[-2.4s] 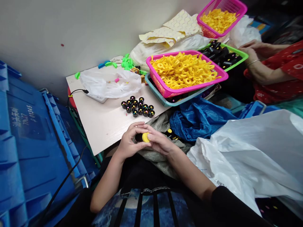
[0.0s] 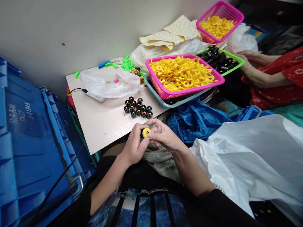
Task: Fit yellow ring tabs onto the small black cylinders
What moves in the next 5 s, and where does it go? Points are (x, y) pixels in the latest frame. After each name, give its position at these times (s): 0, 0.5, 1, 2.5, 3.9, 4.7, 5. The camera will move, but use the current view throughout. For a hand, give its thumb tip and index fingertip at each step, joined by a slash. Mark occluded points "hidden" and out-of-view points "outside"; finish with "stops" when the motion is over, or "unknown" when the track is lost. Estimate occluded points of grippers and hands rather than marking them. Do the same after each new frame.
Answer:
black cylinder: (133, 113) (133, 113) (133, 113) (132, 115) (145, 128) (147, 134) (143, 128)
yellow ring tab: hidden hidden hidden hidden (151, 127) (150, 137) (146, 130)
right hand: (146, 135)/(149, 125) (149, 134)/(141, 133) (157, 133)/(141, 132) (170, 83)/(171, 83) (151, 126)/(150, 122) (151, 131)/(143, 129) (158, 131)/(142, 127)

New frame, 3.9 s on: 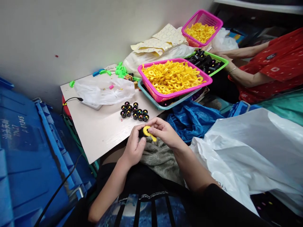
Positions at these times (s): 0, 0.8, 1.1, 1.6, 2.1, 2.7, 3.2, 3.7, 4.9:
black cylinder: (142, 132) (144, 139) (140, 133) (141, 137) (149, 132) hidden hidden hidden hidden
yellow ring tab: (148, 131) (147, 141) (143, 134) (145, 138) (149, 137) hidden hidden hidden hidden
black cylinder: (135, 116) (135, 116) (135, 116) (135, 116) (135, 116) (134, 115) (126, 119) (134, 129) (139, 140)
yellow ring tab: hidden hidden hidden hidden hidden hidden hidden (162, 95) (143, 141)
left hand: (145, 137)/(146, 127) (149, 144)/(149, 132) (140, 139)/(142, 124) (151, 143)/(146, 132) (147, 139)/(146, 131) (136, 118)/(132, 113) (128, 122)/(124, 117) (136, 132)/(136, 122) (146, 145)/(141, 125)
right hand: (147, 130)/(146, 126) (147, 135)/(141, 134) (154, 135)/(139, 132) (145, 135)/(140, 128) (148, 137)/(149, 125) (168, 90)/(166, 90) (159, 95)/(159, 96) (157, 87)/(157, 91) (145, 137)/(136, 138)

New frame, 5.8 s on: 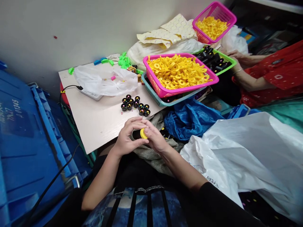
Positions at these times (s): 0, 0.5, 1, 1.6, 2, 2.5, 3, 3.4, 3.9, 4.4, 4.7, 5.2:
black cylinder: (137, 134) (138, 131) (166, 130) hidden hidden hidden hidden hidden hidden hidden hidden hidden
yellow ring tab: (143, 134) (144, 130) (163, 133) hidden hidden hidden hidden hidden hidden hidden hidden hidden
black cylinder: (142, 112) (142, 112) (142, 112) (136, 112) (137, 118) (138, 125) (137, 129) (142, 134) (146, 132) (147, 131) (141, 127) (137, 134)
yellow ring tab: hidden hidden hidden hidden (165, 79) (141, 123) (142, 131) (146, 137) (149, 136) (149, 134) (146, 127) (144, 135)
left hand: (148, 143)/(145, 128) (147, 139)/(145, 126) (142, 118)/(140, 113) (137, 115)/(134, 111) (136, 121)/(137, 114) (139, 126)/(144, 122) (142, 133)/(145, 120) (148, 142)/(149, 123) (151, 137)/(154, 118) (152, 136)/(153, 116) (148, 134)/(149, 117) (147, 146)/(145, 129)
right hand: (143, 129)/(136, 124) (147, 123)/(135, 123) (161, 133)/(162, 125) (162, 83)/(163, 83) (161, 83)/(160, 78) (145, 129)/(141, 128) (156, 133)/(145, 123) (149, 131)/(136, 132) (150, 129)/(139, 129) (149, 126)/(140, 125) (150, 125)/(141, 126) (155, 130)/(140, 132)

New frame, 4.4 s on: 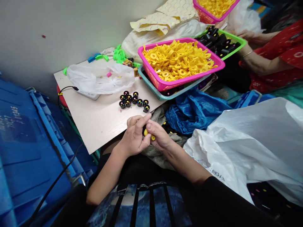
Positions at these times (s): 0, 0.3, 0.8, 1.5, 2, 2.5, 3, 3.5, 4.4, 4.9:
black cylinder: (144, 131) (138, 126) (134, 134) (170, 125) hidden hidden hidden hidden hidden hidden
yellow ring tab: (146, 132) (143, 126) (141, 134) (173, 123) hidden hidden hidden hidden hidden hidden
black cylinder: (146, 108) (146, 108) (146, 108) (146, 108) (141, 110) (131, 118) (132, 123) (134, 129) (140, 129) (139, 128)
yellow ring tab: hidden hidden hidden hidden hidden (163, 66) (137, 122) (139, 129) (143, 129) (144, 130)
left hand: (150, 134)/(150, 114) (146, 133)/(146, 114) (145, 145)/(143, 127) (146, 115)/(142, 112) (142, 112)/(139, 110) (132, 119)/(131, 115) (135, 128)/(137, 118) (139, 132)/(141, 122) (147, 132)/(150, 113) unknown
right hand: (146, 124)/(137, 124) (148, 123)/(139, 124) (152, 129)/(138, 131) (168, 122)/(168, 114) (166, 72)/(162, 72) (165, 67)/(166, 68) (138, 123)/(148, 128) (144, 124)/(142, 128) (141, 123)/(136, 121) (145, 129)/(139, 127)

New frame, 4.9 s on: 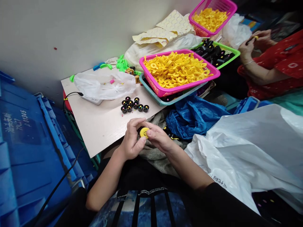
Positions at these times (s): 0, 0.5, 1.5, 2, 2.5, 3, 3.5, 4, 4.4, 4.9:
black cylinder: (140, 131) (141, 131) (146, 137) (143, 132) (165, 129) hidden hidden hidden hidden hidden
yellow ring tab: (145, 133) (146, 133) (153, 136) (148, 136) (165, 132) hidden hidden hidden hidden hidden
right hand: (146, 132)/(140, 130) (155, 122)/(142, 130) (157, 133)/(136, 127) (148, 137)/(144, 128) (161, 126)/(161, 123) (131, 113)/(131, 113) (141, 106)/(141, 106) (138, 108)/(137, 108) (134, 110)/(132, 113) (137, 111)/(136, 111)

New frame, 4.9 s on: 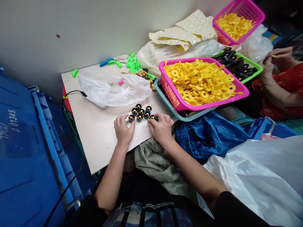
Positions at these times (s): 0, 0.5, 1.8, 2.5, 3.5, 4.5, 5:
black cylinder: (131, 118) (132, 117) (132, 117) (139, 137) (156, 160) (163, 166) (160, 162)
yellow ring tab: hidden hidden hidden hidden (161, 161) (171, 168) (169, 163)
left hand: (133, 121)/(129, 116) (137, 123)/(137, 123) (133, 120)/(130, 114) (141, 141)/(139, 131) (164, 168)/(165, 154) (173, 181)/(172, 153) (174, 175)/(174, 156)
right hand: (149, 122)/(147, 122) (151, 122)/(149, 122) (142, 119)/(139, 116) (182, 99)/(175, 98) (167, 168)/(171, 167) (189, 171)/(160, 161) (171, 168)/(158, 148)

